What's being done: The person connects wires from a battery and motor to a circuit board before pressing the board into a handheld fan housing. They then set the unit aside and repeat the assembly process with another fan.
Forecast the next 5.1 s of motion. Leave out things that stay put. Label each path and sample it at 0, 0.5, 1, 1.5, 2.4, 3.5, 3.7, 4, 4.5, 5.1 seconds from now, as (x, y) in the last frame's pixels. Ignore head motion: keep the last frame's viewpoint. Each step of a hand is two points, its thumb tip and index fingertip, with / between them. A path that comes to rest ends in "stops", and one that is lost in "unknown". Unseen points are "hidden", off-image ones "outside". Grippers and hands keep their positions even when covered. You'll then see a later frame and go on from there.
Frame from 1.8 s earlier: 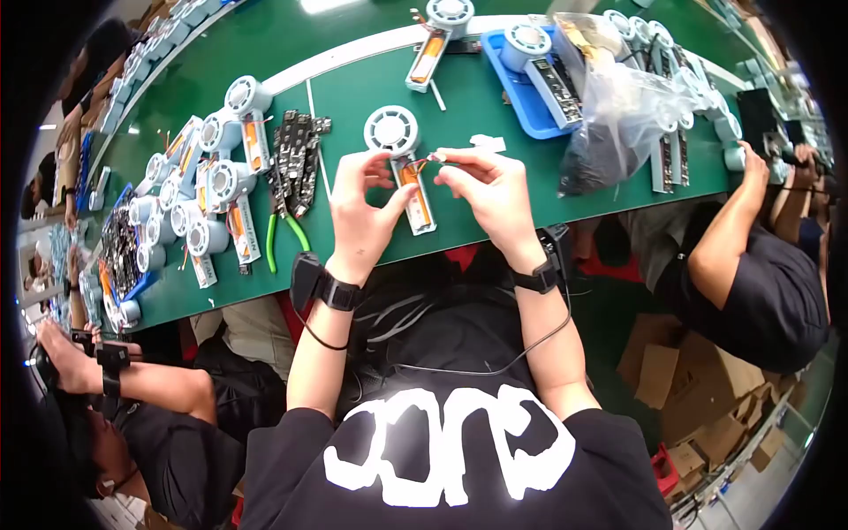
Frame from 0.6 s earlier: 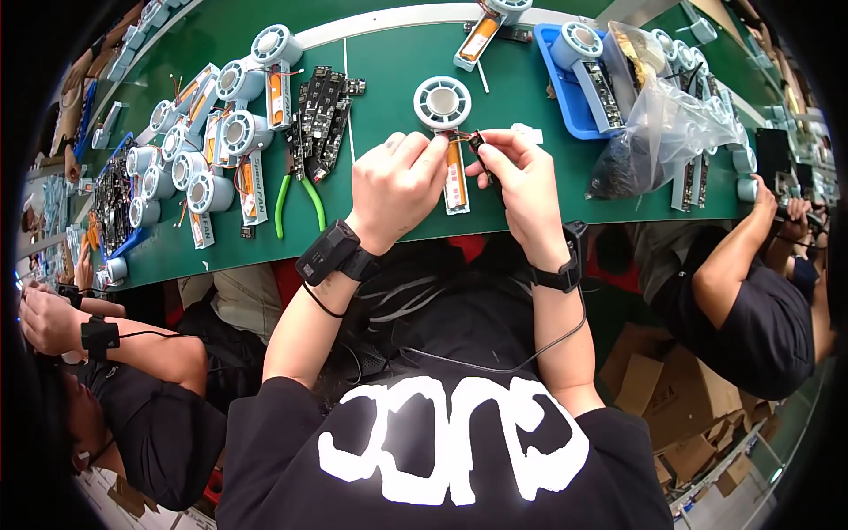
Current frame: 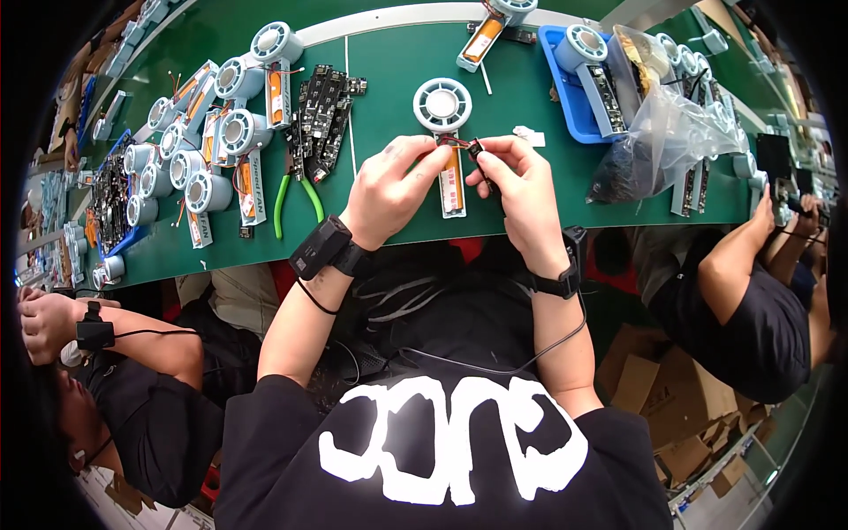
light blue handheld fan housing: (447, 139) (448, 138) (399, 156) (387, 163) (358, 144) outside outside outside stops
narrow black circuit board: (482, 162) (477, 156) (438, 177) (416, 177) hidden hidden outside outside stops
light blue handheld fan housing: (497, 24) (497, 24) (497, 24) (497, 24) (497, 24) (497, 24) (497, 24) (502, 19) (431, 140) (421, 137)
left hand: (434, 169)/(448, 146) (435, 169)/(451, 135) (398, 184)/(423, 147) (394, 202)/(402, 158) (353, 193)/(369, 172) (303, 187)/(315, 178) (284, 186)/(297, 179) (299, 213)/(306, 206) (237, 193)/(232, 191) (323, 225)/(337, 220)
right hand: (481, 154)/(475, 145) (468, 161)/(469, 148) (442, 173)/(450, 153) (422, 175)/(435, 151) (393, 158)/(418, 120) outside outside (358, 66)/(390, 41) (351, 251)/(339, 218) (390, 167)/(389, 141)

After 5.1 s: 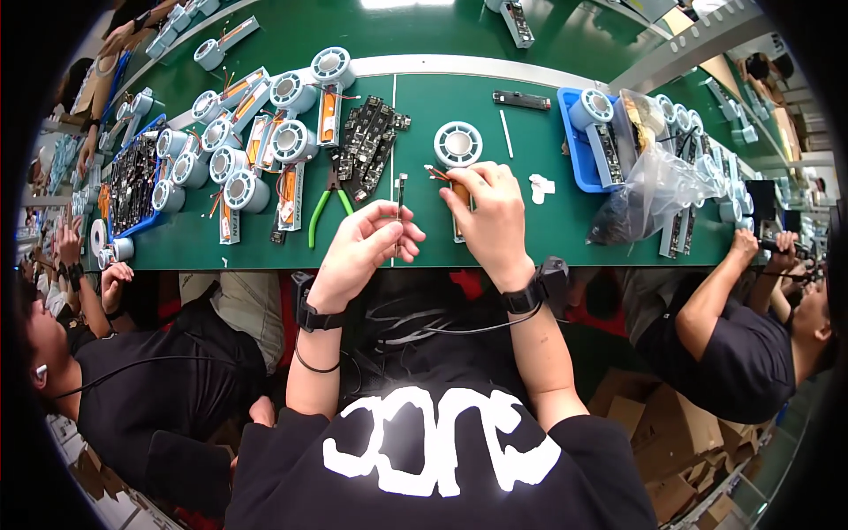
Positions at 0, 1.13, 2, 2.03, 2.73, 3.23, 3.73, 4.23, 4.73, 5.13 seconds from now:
narrow black circuit board: (400, 209) (396, 172) (435, 161) (436, 161) (435, 171) (435, 175) (429, 177) (432, 180) (433, 188) (420, 194)
left hand: (402, 219)/(409, 219) (437, 177)/(435, 176) (431, 163)/(445, 145) (432, 165)/(446, 147) (439, 180)/(448, 157) (434, 182)/(444, 162) (430, 182)/(443, 164) (430, 185)/(444, 167) (429, 194)/(444, 172) (410, 190)/(420, 165)
right hand: (457, 184)/(462, 164) (447, 180)/(445, 171) (459, 163)/(460, 154) (459, 163)/(460, 154) (455, 172)/(455, 165) (452, 177)/(452, 170) (447, 177)/(449, 173) (448, 181)/(451, 174) (446, 185)/(451, 179) (453, 175)/(454, 167)

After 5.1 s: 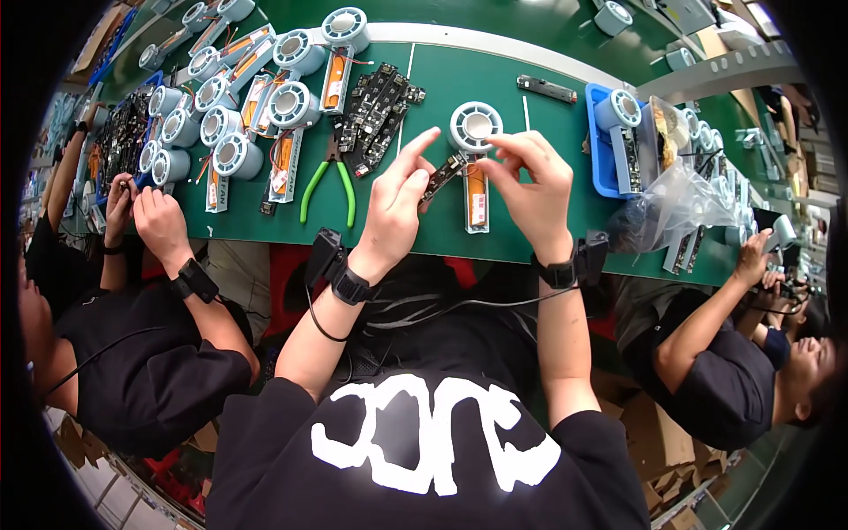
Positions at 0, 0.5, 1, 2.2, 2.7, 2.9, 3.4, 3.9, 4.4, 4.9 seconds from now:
narrow black circuit board: (441, 178) (520, 194) (537, 190) (519, 190) (513, 186) (512, 185) (510, 186) (509, 188) (508, 193) (542, 192)
left hand: (430, 171)/(445, 144) (450, 176)/(458, 156) (489, 169)/(492, 157) (498, 174)/(510, 161) (495, 176)/(506, 166) (497, 181)/(503, 171) (493, 179)/(502, 166) (493, 180)/(499, 168) (494, 186)/(496, 175) (473, 191)/(473, 165)
right hand: (483, 161)/(485, 152) (501, 199)/(520, 161) (532, 168)/(526, 149) (516, 184)/(517, 162) (507, 190)/(513, 167) (507, 189)/(511, 167) (504, 192)/(505, 169) (508, 194)/(504, 172) (504, 200)/(500, 176) (538, 173)/(534, 152)

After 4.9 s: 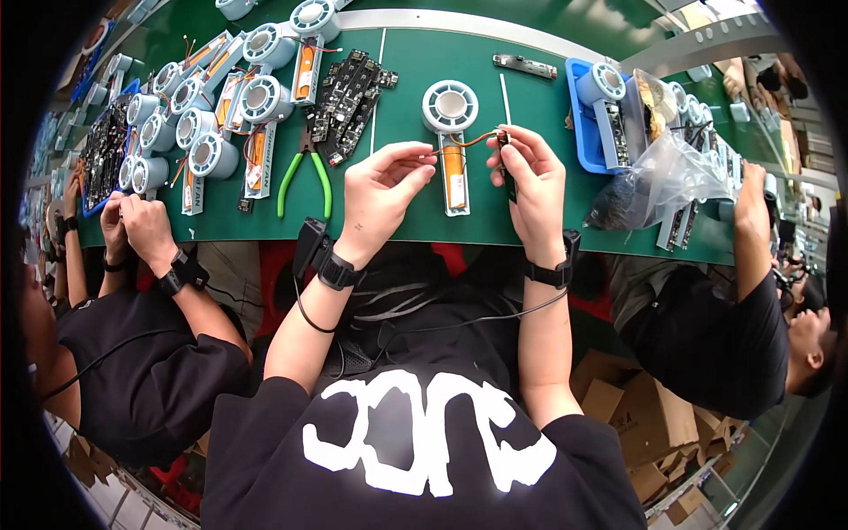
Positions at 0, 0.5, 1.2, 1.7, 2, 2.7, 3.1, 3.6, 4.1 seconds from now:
narrow black circuit board: (509, 168) (487, 156) (484, 160) (485, 161) (483, 163) (482, 167) stops
left hand: (433, 173)/(431, 146) (457, 153)/(464, 138) (464, 153)/(465, 134) (464, 155)/(469, 139) (462, 157)/(463, 149) (461, 162)/(466, 153) (454, 159)/(457, 150) (453, 155)/(455, 145) (441, 151)/(449, 139)
right hand: (502, 148)/(496, 126) (480, 164)/(484, 138) (475, 168)/(481, 144) (479, 165)/(479, 145) (477, 168)/(478, 149) (478, 168)/(476, 151) (486, 161)/(481, 143) (486, 156)/(480, 141) (480, 161)/(476, 142)

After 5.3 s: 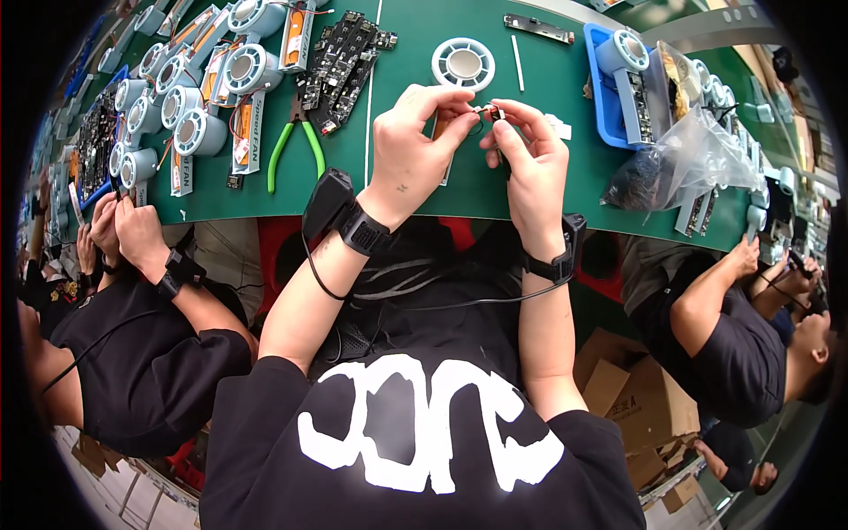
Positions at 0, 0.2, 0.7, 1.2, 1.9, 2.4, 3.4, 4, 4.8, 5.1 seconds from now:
narrow black circuit board: (501, 139) (501, 136) (493, 109) (483, 98) (474, 109) (467, 117) (459, 126) (452, 265) (305, 196) (319, 196)
left hand: (473, 118)/(474, 104) (470, 119)/(469, 105) (461, 103)/(464, 92) (459, 94)/(464, 78) (452, 100)/(452, 94) (449, 112)/(446, 105) (442, 125)/(441, 111) (390, 282)/(381, 260) (276, 213)/(267, 200) (287, 210)/(277, 199)
right hand: (496, 125)/(491, 102) (497, 126)/(492, 103) (484, 115)/(488, 93) (470, 109)/(480, 86) (469, 116)/(471, 95) (460, 124)/(464, 105) (457, 134)/(454, 111) (446, 272)/(437, 241) (303, 201)/(297, 182) (321, 202)/(301, 174)

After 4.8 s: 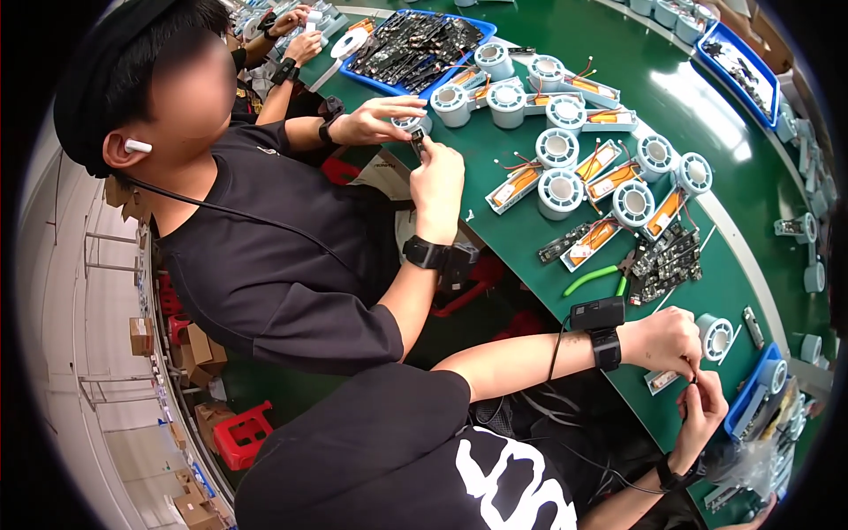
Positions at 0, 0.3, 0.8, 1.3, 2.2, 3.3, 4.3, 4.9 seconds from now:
light blue handheld fan housing: (694, 352) (694, 352) (698, 314) (726, 352) (729, 360) (726, 361) (727, 360) (718, 352)
narrow black circuit board: (694, 382) (696, 385) (700, 350) (725, 387) (723, 391) (723, 377) (725, 377) (714, 362)
left hand: (685, 378)/(686, 370) (686, 380)/(686, 371) (688, 337)/(702, 311) (718, 364)/(727, 352) (714, 363)/(726, 367) (713, 367)/(724, 360) (713, 365)/(726, 360) (698, 362)/(711, 355)
right hand: (693, 383)/(694, 371) (692, 386)/(696, 369) (708, 332)/(706, 322) (734, 367)/(732, 363) (734, 373)/(729, 369) (721, 374)/(727, 369) (724, 372)/(733, 368) (712, 360)/(722, 361)

